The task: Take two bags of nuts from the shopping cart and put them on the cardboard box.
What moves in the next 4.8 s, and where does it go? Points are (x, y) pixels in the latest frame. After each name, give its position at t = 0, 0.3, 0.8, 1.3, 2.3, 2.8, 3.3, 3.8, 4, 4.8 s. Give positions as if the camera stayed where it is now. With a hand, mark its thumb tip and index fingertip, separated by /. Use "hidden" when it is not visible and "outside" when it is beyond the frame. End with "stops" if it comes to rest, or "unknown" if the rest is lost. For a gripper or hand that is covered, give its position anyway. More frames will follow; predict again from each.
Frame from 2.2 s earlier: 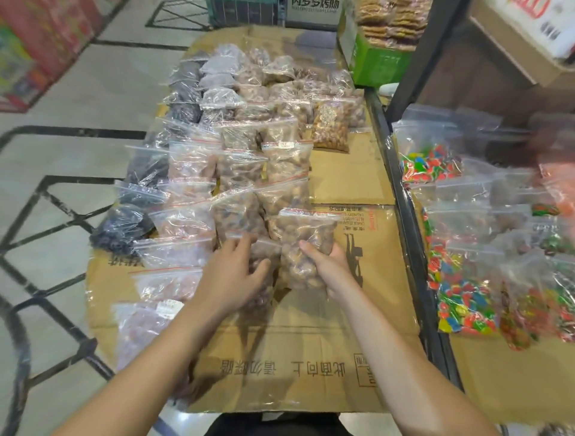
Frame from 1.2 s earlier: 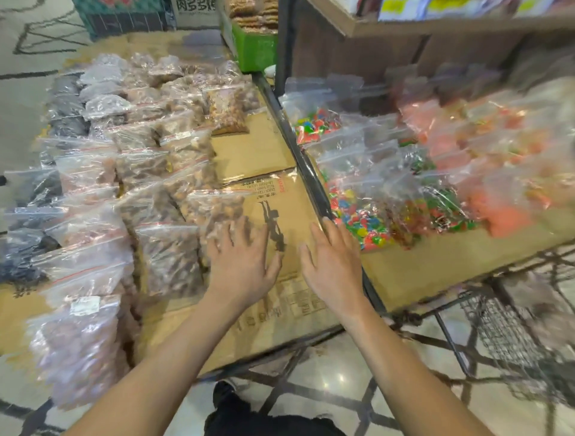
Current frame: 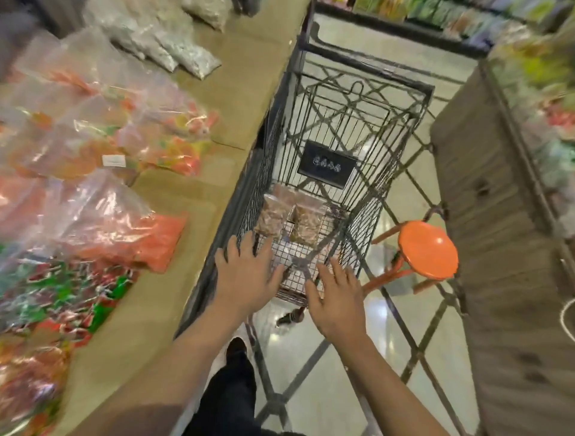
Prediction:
bag of almonds: (272, 216) (272, 216) (272, 216) (273, 219) (275, 238) (119, 411) outside outside outside outside
bag of almonds: (307, 225) (307, 225) (307, 225) (305, 224) (318, 226) (209, 318) outside outside outside outside
left hand: (281, 264)/(266, 237) (287, 223)/(278, 204) (288, 215)/(278, 208) (285, 222)/(262, 217) (287, 235)/(275, 232) (125, 432)/(90, 409) outside unknown
right hand: (309, 281)/(319, 267) (312, 236)/(323, 232) (312, 221)/(322, 222) (302, 224)/(308, 227) (310, 224)/(312, 224) (198, 331)/(199, 314) outside unknown

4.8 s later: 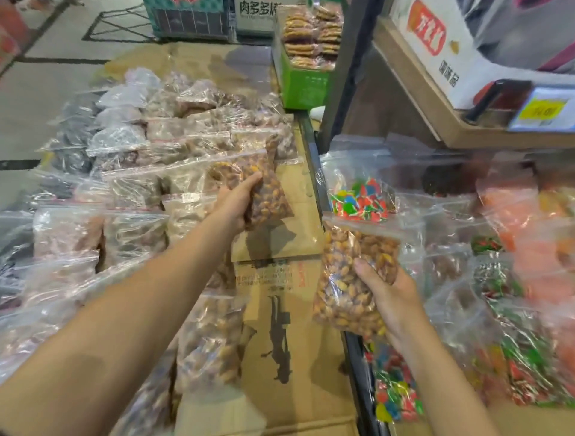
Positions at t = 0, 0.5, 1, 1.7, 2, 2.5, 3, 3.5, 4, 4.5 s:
bag of almonds: (254, 189) (249, 191) (236, 178) stops
bag of almonds: (356, 276) (327, 242) (259, 217) stops
left hand: (266, 175)/(254, 185) (263, 197)/(232, 184) (207, 274)/(195, 257) (278, 331)/(270, 285) outside/(374, 372) outside outside outside outside outside
right hand: (351, 261)/(355, 253) (320, 230)/(326, 225) (249, 200)/(285, 206) (315, 334)/(335, 300) outside/(447, 412) outside outside outside outside outside

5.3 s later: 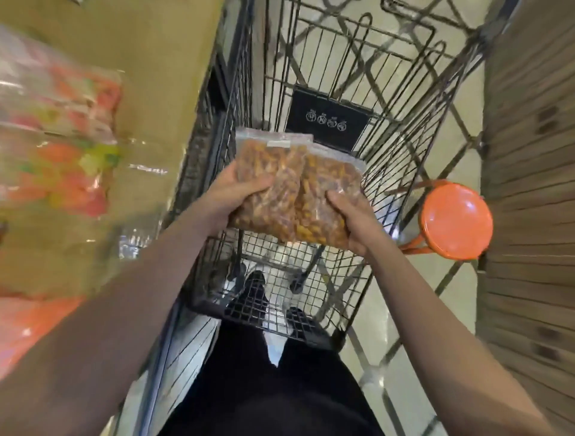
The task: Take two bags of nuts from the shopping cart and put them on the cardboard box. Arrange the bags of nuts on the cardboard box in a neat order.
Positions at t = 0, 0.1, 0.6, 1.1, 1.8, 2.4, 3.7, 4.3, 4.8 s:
bag of almonds with white label: (270, 186) (250, 190) outside outside outside outside outside stops
bag of almonds: (327, 198) (316, 205) (182, 334) outside outside outside outside outside outside
left hand: (277, 183)/(267, 170) (263, 189)/(251, 174) outside/(30, 434) outside unknown
right hand: (320, 196)/(323, 190) (307, 211)/(314, 193) (153, 406)/(157, 348) outside unknown

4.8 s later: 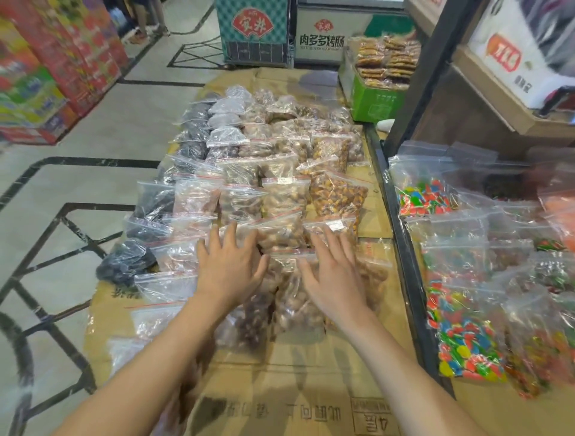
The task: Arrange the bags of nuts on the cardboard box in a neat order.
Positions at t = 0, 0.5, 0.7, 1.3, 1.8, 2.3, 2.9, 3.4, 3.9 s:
left hand: (265, 252)/(253, 227) (231, 212)/(224, 188) (233, 196)/(227, 175) (247, 175)/(240, 162) (247, 179)/(245, 160) (242, 183)/(239, 179) (242, 183)/(239, 163) (243, 185)/(243, 172) (241, 185)/(240, 172)
right hand: (300, 254)/(312, 227) (241, 212)/(257, 188) (243, 190)/(255, 170) (249, 172)/(261, 161) (259, 178)/(265, 168) (250, 181)/(250, 173) (245, 189)/(250, 162) (248, 189)/(254, 170) (254, 194)/(251, 176)

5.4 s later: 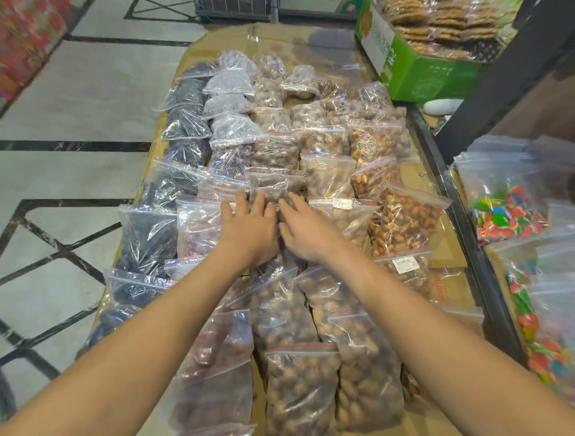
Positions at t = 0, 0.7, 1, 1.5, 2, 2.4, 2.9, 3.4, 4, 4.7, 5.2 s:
bag of round brown nuts: (279, 252) (280, 233) (277, 244) (278, 240) (277, 247) (277, 243) (271, 246) (275, 243) (278, 247) (280, 258) (280, 258)
left hand: (276, 226)/(271, 196) (275, 247)/(270, 216) (272, 269)/(266, 252) (273, 258)/(265, 239) (269, 273)/(268, 238) (265, 263)/(266, 251) (260, 271)/(262, 260) (280, 274)/(271, 238) (282, 281)/(277, 251) (287, 359)/(285, 328) (289, 381)/(285, 333)
right hand: (281, 223)/(282, 200) (287, 249)/(293, 219) (289, 267)/(287, 245) (279, 258)/(286, 244) (287, 270)/(291, 239) (282, 251)/(293, 238) (279, 248)/(288, 239) (282, 263)/(281, 229) (289, 276)/(288, 258) (304, 345)/(301, 326) (288, 342)/(302, 318)

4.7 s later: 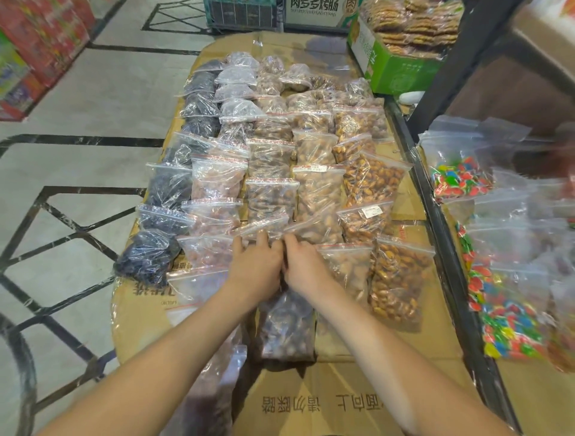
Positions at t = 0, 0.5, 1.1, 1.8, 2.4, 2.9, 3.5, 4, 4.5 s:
bag of round brown nuts: (268, 236) (269, 241) (273, 246) (277, 246) (273, 246) (275, 247) (273, 247) (271, 249) (276, 265)
left hand: (273, 266)/(273, 248) (274, 283)/(273, 251) (274, 268)/(268, 246) (273, 272)/(270, 235) (269, 274)/(274, 240) (270, 273)/(276, 240) (273, 264)/(276, 245) (269, 274)/(275, 258) (279, 322)/(283, 305)
right hand: (287, 259)/(286, 247) (275, 257)/(287, 243) (271, 259)/(290, 237) (273, 261)/(293, 245) (276, 275)/(282, 243) (279, 264)/(291, 255) (284, 268)/(286, 254) (281, 272)/(271, 267) (302, 316)/(310, 295)

